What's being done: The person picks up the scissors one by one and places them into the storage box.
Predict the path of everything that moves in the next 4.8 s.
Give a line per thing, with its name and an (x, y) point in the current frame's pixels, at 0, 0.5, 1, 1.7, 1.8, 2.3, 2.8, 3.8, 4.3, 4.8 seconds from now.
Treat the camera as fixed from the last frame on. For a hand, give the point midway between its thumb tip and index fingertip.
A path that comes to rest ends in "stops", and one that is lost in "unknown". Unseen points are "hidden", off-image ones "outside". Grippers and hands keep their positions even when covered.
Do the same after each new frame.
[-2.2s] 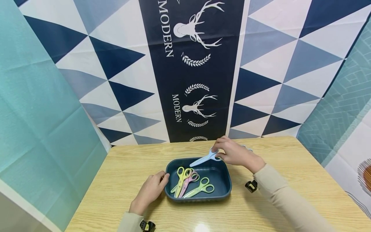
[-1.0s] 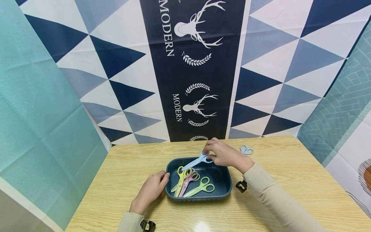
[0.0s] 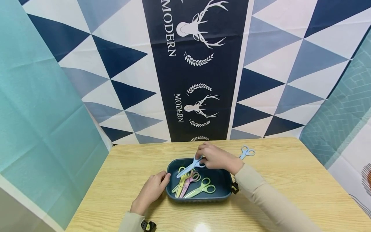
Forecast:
light blue scissors: (192, 166) (190, 172) (191, 178) (192, 182) stops
right hand: (204, 161) (202, 165) (201, 170) (200, 174) (201, 174) (200, 175) (201, 175) (200, 173) (201, 166) (206, 158)

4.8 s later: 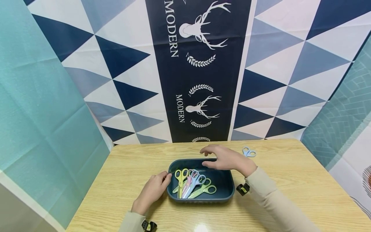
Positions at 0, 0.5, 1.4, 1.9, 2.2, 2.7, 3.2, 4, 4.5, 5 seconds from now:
light blue scissors: (247, 154) (247, 154) (247, 154) (247, 154) (247, 154) (247, 154) (244, 156) (242, 157) (241, 159) (241, 160)
right hand: (208, 159) (220, 152) (235, 150) (240, 148) (242, 148) (243, 148) (246, 150) (248, 153) (249, 156) (251, 157)

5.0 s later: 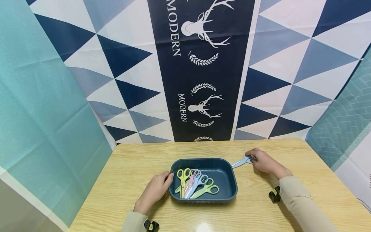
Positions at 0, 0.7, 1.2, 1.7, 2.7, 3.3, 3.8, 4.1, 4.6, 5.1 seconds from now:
light blue scissors: (244, 160) (244, 161) (245, 162) (246, 162) (245, 154) (240, 150) (237, 148) (234, 147) (228, 149) (222, 151)
right hand: (254, 157) (255, 160) (256, 162) (258, 160) (256, 152) (251, 149) (249, 146) (245, 145) (239, 147) (234, 149)

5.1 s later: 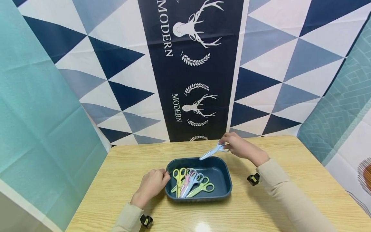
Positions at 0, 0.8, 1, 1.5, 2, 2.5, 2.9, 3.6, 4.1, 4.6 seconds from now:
light blue scissors: (216, 150) (209, 153) (207, 154) (203, 156) (200, 159) (196, 165) (194, 167) (189, 170) (188, 172) (186, 175)
right hand: (228, 147) (221, 149) (219, 151) (215, 153) (210, 155) (207, 159) (205, 161) (199, 164) (197, 166) (195, 170)

